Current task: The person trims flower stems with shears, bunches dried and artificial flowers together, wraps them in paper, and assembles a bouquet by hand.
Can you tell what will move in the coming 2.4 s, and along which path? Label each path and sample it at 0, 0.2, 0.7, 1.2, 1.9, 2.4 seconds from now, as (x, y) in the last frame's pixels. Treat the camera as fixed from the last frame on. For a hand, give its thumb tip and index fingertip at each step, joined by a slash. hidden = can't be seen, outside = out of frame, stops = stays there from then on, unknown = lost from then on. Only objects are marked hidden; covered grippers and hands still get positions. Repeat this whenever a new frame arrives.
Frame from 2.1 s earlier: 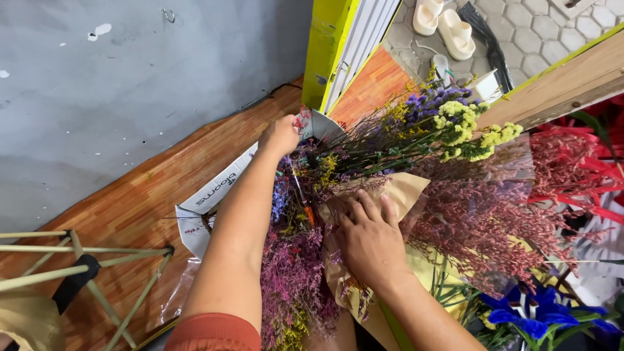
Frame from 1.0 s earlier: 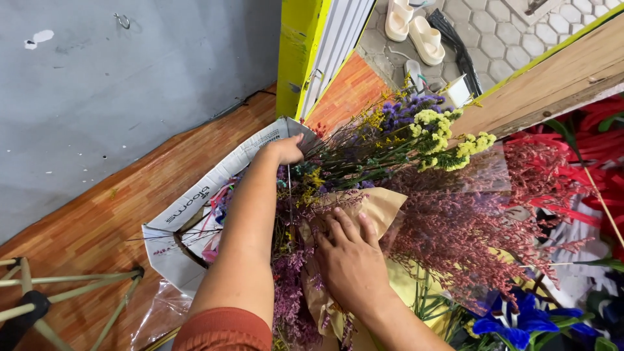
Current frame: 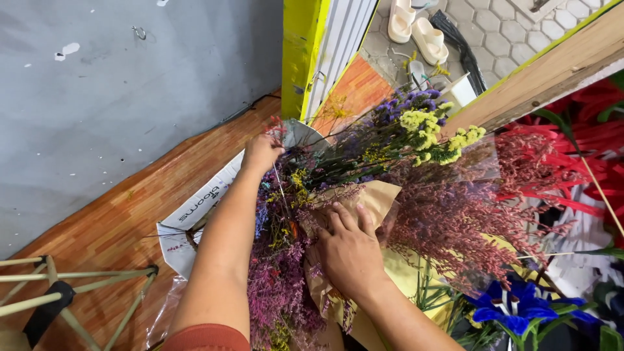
long dried stems with yellow blossoms: (327, 137) (331, 131) (341, 109) (339, 111) (382, 136) (384, 139)
dried sprig with red blossoms: (277, 132) (278, 131) (274, 112) (275, 126) (320, 141) (323, 136)
left hand: (283, 150)/(281, 149) (285, 147)/(277, 148) (285, 131)/(287, 132) (290, 143)/(286, 141) (298, 172)/(283, 145) (299, 201)/(290, 187)
right hand: (324, 243)/(318, 231) (323, 242)/(319, 232) (324, 242)/(320, 235) (307, 182)/(335, 165) (314, 156)/(321, 153) (322, 155)/(328, 154)

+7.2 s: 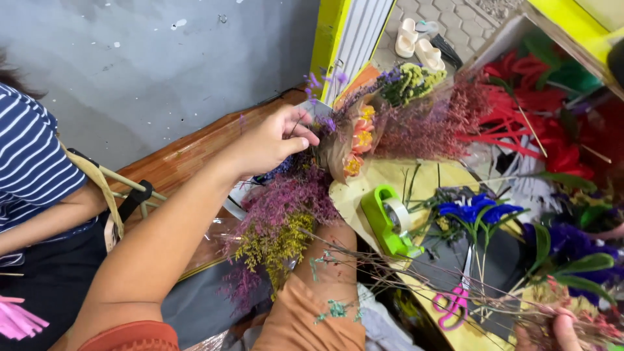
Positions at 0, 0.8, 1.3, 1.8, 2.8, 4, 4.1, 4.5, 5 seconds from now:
long dried stems with yellow blossoms: hidden outside outside outside outside outside (464, 346) (438, 243) (447, 243)
dried sprig with red blossoms: hidden (448, 349) outside outside outside outside (504, 341) (429, 215) (443, 207)
dried sprig with purple blossoms: (322, 107) (368, 301) (360, 277) (338, 157) (474, 251) hidden hidden hidden hidden
left hand: (307, 143)/(302, 114) (339, 312)/(337, 305) (351, 278)/(349, 285) (346, 196)/(342, 194) (463, 271)/(459, 260) outside/(408, 341) outside/(394, 346) (370, 285)/(372, 282) (390, 298)/(395, 280)

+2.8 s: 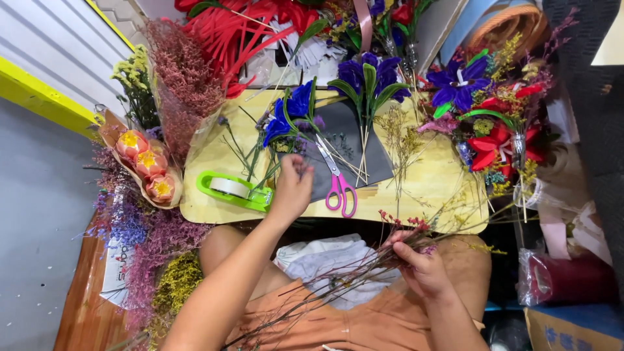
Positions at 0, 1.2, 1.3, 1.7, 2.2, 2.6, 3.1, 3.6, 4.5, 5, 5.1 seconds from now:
long dried stems with yellow blossoms: (400, 246) (367, 232) (340, 223) (262, 176) (249, 177) (255, 176) (256, 180) (244, 176) (198, 182) (221, 173) (229, 173)
dried sprig with red blossoms: (402, 229) (377, 208) (355, 193) (232, 165) (225, 153) (230, 158) (246, 160) (277, 164) (226, 151) (272, 146) (291, 154)
thin dried sprig with pink blossoms: hidden hidden hidden hidden (284, 159) (281, 160) (276, 160) (261, 156) (404, 180) hidden hidden
left hand: (311, 169)/(305, 163) (315, 274)/(317, 257) (304, 280)/(305, 274) (248, 258)/(252, 251) (264, 252)/(259, 234) (257, 253)/(266, 246) (267, 254)/(266, 249) (272, 256)/(270, 247) (229, 251)/(228, 243) (248, 255)/(248, 249) (255, 257)/(256, 252)
right hand: (397, 246)/(395, 240) (367, 222)/(367, 217) (345, 209)/(346, 204) (337, 202)/(332, 181) (261, 241)/(265, 229) (266, 233)/(270, 227) (278, 226)/(286, 218) (261, 243)/(263, 231) (367, 201)/(369, 194) (293, 206)/(286, 199) (274, 222)/(266, 211)

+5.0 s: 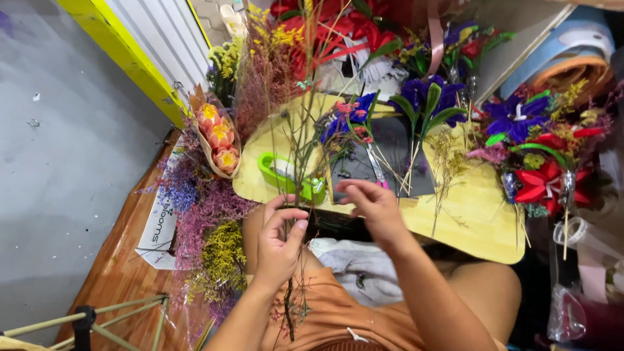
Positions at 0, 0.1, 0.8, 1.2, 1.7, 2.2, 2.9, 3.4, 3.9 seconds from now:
long dried stems with yellow blossoms: (297, 146) (304, 148) (252, 152) (242, 163) (194, 169) (192, 166) (360, 136) (348, 145) (328, 128)
dried sprig with red blossoms: (346, 132) (357, 145) (415, 169) (420, 147) (416, 150) (412, 141) (429, 122) (391, 157) (401, 172)
left hand: (304, 223)/(305, 217) (310, 227)/(312, 222) (263, 213)/(258, 206) (249, 217)/(242, 209) (208, 229)/(198, 222) (221, 232)/(222, 225) (374, 231)/(375, 229) (361, 231)/(363, 225) (345, 220)/(349, 209)
right hand: (348, 191)/(341, 185) (330, 201)/(322, 191) (393, 189)/(386, 186) (421, 158)/(412, 161) (413, 158)/(405, 165) (408, 154)/(399, 160) (422, 162)/(409, 166) (391, 216)/(378, 220) (401, 223)/(396, 234)

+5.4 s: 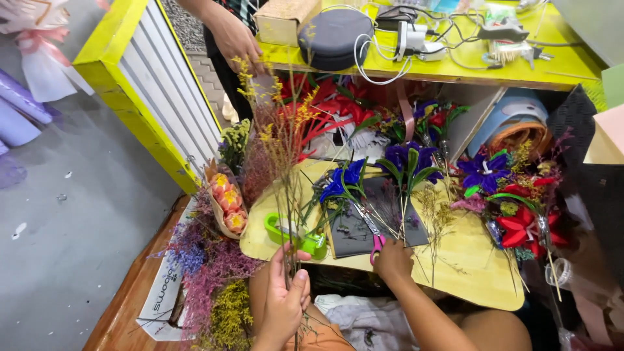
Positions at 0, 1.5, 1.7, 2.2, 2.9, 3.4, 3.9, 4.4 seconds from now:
pink-handled scissors: (376, 237) (400, 314) (420, 314) (381, 291) (420, 336) (370, 291) (393, 272) (385, 245)
long dried stems with yellow blossoms: (290, 195) (294, 190) (282, 187) (338, 199) (302, 202) (321, 199) (316, 204) (331, 221)
left hand: (304, 272)/(294, 244) (313, 224)/(304, 199) (300, 219)/(290, 193) (351, 242)/(342, 217) (334, 244)/(316, 230) (342, 238)/(327, 227) (323, 241)/(323, 232) (324, 292)/(324, 284)
right hand: (377, 259)/(388, 245) (376, 331)/(391, 330) (410, 336)/(415, 330) (356, 305)/(362, 300) (403, 336)/(405, 330) (361, 302)/(366, 308) (378, 278)/(381, 287) (351, 264)/(368, 264)

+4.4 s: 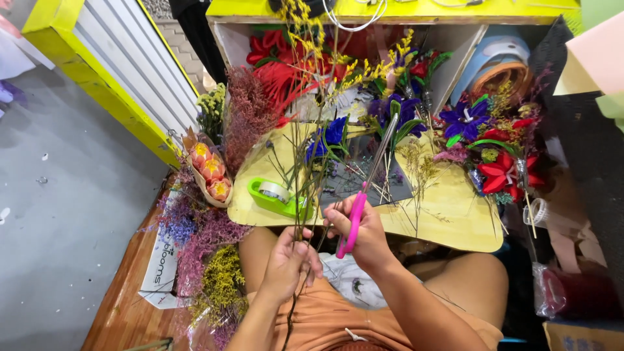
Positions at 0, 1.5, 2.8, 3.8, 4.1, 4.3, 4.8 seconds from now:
pink-handled scissors: (363, 195) (364, 187) (350, 222) (348, 241) (378, 209) (368, 195) (364, 196)
long dried stems with yellow blossoms: (308, 175) (274, 178) (286, 180) (302, 172) (312, 171) (321, 172) (336, 170)
left hand: (305, 243)/(306, 237) (294, 246)/(279, 236) (302, 237)/(286, 229) (313, 227)/(300, 218) (313, 231)/(304, 218) (311, 244)/(313, 226) (310, 237)/(287, 224)
right hand: (330, 215)/(346, 213) (366, 188)/(359, 201) (335, 242)/(354, 238) (335, 255)/(349, 256) (355, 217)/(365, 219) (335, 207)/(349, 206) (328, 214)/(343, 209)

